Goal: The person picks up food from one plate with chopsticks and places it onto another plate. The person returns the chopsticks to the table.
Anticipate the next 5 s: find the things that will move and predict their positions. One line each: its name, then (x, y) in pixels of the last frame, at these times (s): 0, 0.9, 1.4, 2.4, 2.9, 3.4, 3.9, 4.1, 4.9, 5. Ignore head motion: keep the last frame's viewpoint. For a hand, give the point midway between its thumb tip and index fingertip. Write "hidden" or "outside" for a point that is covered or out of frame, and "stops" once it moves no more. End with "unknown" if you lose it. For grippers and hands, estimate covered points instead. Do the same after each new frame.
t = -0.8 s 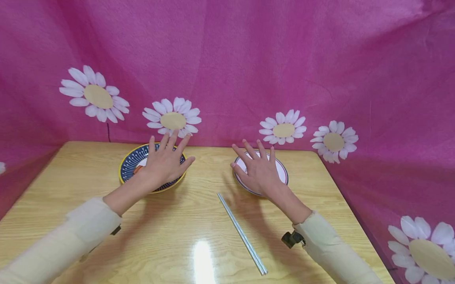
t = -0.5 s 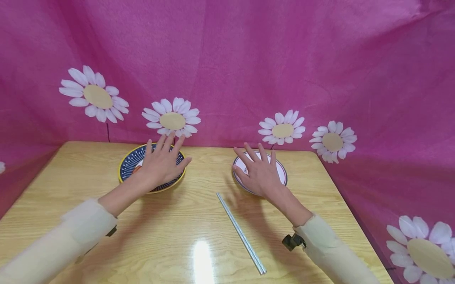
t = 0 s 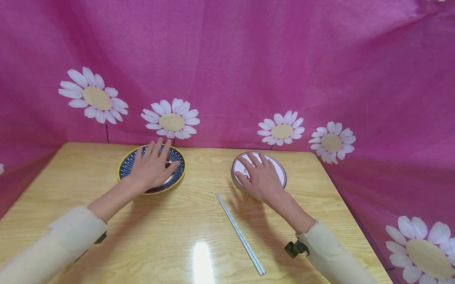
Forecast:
pair of pale chopsticks: (240, 234) (240, 234) (240, 234) (240, 234) (240, 234) (239, 232) (242, 229) (242, 229) (242, 224) (241, 222)
left hand: (179, 151) (157, 158) (149, 165) (131, 167) stops
right hand: (239, 164) (242, 192) (243, 201) (239, 224) (243, 233) (244, 234) (249, 231) (250, 230) (250, 225) (250, 223)

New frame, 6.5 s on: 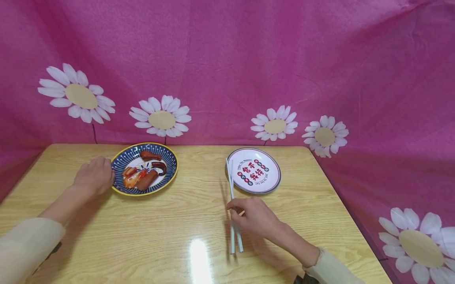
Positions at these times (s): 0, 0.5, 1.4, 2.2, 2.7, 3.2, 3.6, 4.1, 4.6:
pair of pale chopsticks: (232, 205) (230, 204) (236, 196) (227, 176) (218, 171) (211, 167) (203, 164) (196, 161) (189, 161)
right hand: (232, 207) (229, 207) (229, 190) (228, 173) (218, 167) (213, 162) (206, 159) (200, 155) (194, 154)

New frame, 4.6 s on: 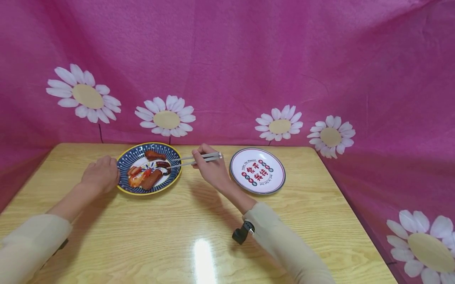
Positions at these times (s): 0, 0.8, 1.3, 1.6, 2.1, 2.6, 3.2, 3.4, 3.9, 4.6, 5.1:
pair of pale chopsticks: (193, 161) (187, 161) (186, 161) (186, 160) (187, 161) (191, 159) (198, 156) (204, 155) (219, 154) (243, 152) (256, 155)
dark red curled octopus tentacle: (164, 164) (164, 164) (164, 164) (164, 164) (165, 165) (166, 162) (171, 158) (175, 156) (191, 153) (214, 152) (227, 153)
right hand: (198, 154) (192, 154) (191, 154) (191, 154) (193, 153) (196, 152) (204, 148) (208, 147) (222, 147) (246, 147) (257, 149)

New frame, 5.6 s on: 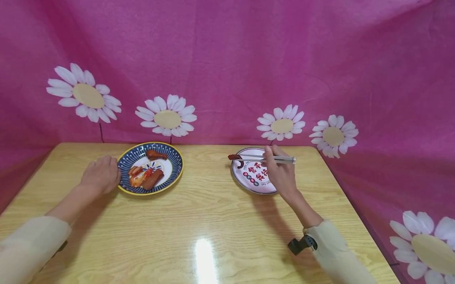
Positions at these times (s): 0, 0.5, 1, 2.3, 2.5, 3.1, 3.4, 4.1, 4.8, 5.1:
pair of pale chopsticks: (264, 159) (269, 162) (272, 163) (269, 158) (263, 158) (244, 157) (233, 157) (205, 158) (195, 155) (191, 154)
dark red curled octopus tentacle: (237, 158) (243, 163) (246, 165) stops
right hand: (266, 153) (270, 156) (272, 158) (270, 152) (264, 151) (244, 150) (234, 150) (211, 150) (201, 148) (197, 148)

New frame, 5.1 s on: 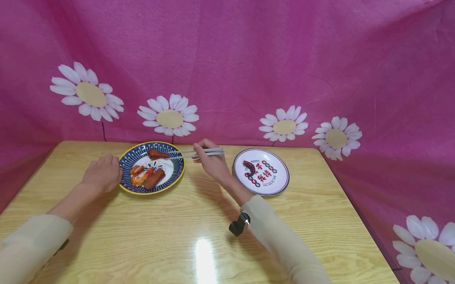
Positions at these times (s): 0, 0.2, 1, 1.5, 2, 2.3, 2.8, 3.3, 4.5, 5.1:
pair of pale chopsticks: (193, 154) (191, 154) (187, 153) (187, 153) (191, 153) (194, 154) (193, 158) (192, 158) (218, 154) (236, 153)
brown chicken drumstick: (156, 154) (156, 154) (156, 154) (157, 155) (159, 155) (161, 155) (164, 157) (163, 156) (179, 149) (196, 147)
right hand: (199, 148) (197, 148) (193, 147) (193, 147) (197, 146) (200, 147) (198, 149) (199, 150) (223, 146) (240, 146)

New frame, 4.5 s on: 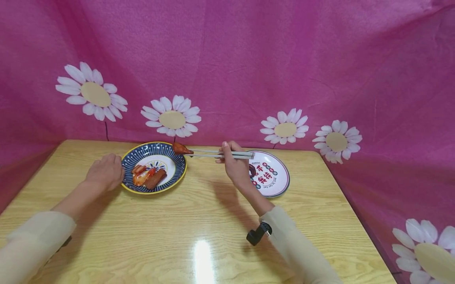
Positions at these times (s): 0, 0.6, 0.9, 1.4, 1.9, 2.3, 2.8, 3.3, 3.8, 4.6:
pair of pale chopsticks: (220, 155) (237, 154) (245, 154) (257, 154) (267, 157) (277, 159) (286, 162) (291, 167) stops
brown chicken drumstick: (181, 149) (198, 148) (205, 146) (217, 145) (228, 147) (238, 147) (247, 150) (255, 157) (256, 160) (257, 161)
right hand: (225, 147) (241, 148) (248, 146) (260, 147) (271, 150) (280, 151) (288, 154) (293, 159) stops

